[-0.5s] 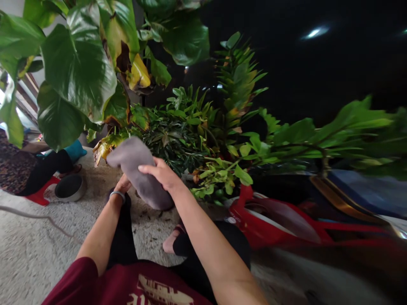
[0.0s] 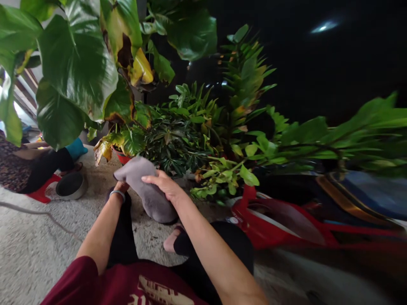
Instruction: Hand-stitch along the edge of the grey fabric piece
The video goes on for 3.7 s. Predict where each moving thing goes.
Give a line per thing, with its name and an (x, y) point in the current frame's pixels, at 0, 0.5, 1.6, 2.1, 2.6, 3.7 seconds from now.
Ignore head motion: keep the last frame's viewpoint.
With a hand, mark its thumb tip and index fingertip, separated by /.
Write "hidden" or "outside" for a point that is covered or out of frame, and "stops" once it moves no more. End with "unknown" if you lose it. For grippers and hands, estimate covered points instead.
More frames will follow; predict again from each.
grey cloth with yellow-black edge: (146, 188) (151, 205) hidden hidden hidden (177, 186)
right hand: (141, 178)/(141, 176) (145, 198)/(145, 195) unknown

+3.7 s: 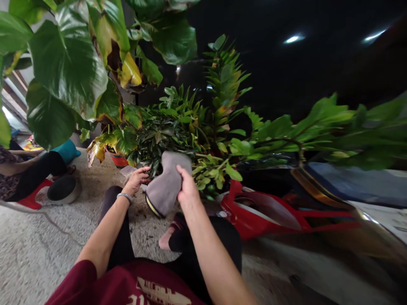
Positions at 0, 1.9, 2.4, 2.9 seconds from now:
grey cloth with yellow-black edge: (168, 182) hidden (161, 209) (164, 194)

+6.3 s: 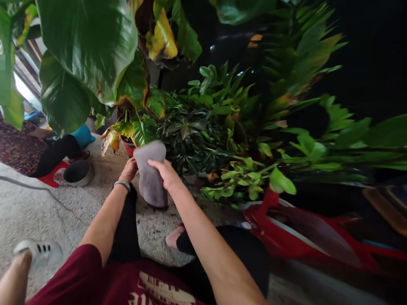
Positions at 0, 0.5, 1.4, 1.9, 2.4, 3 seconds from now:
grey cloth with yellow-black edge: (151, 174) (153, 156) (187, 202) (196, 221) (189, 221) (192, 211)
left hand: (143, 161)/(144, 157) (142, 162)/(144, 155) (152, 167)/(151, 164) (160, 173)/(164, 163) (161, 176)/(166, 168) (161, 176)/(166, 166)
right hand: (148, 163)/(149, 162) (151, 154)/(150, 153) (185, 186)/(185, 180) (204, 196)/(202, 194) (202, 193)/(201, 194) (211, 189)/(208, 190)

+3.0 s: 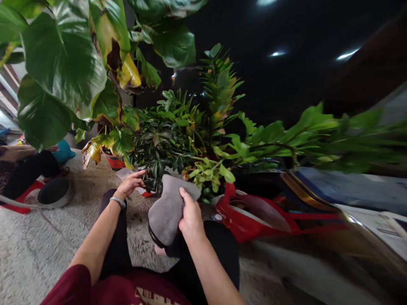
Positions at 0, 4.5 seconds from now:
grey cloth with yellow-black edge: (169, 208) (158, 211)
right hand: (180, 186)/(180, 188) (160, 188)/(161, 187)

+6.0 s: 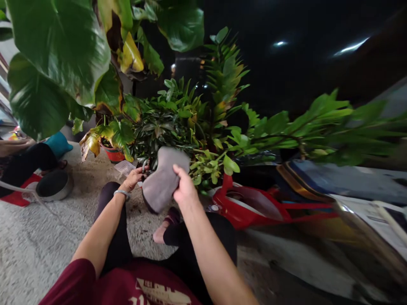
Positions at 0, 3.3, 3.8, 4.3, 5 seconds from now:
grey cloth with yellow-black edge: (164, 178) (126, 166) (143, 147) (159, 158) (196, 139)
right hand: (173, 164)/(173, 167) (126, 158)/(127, 160) (142, 148)/(141, 147) (160, 156)/(160, 153) (200, 140)/(199, 138)

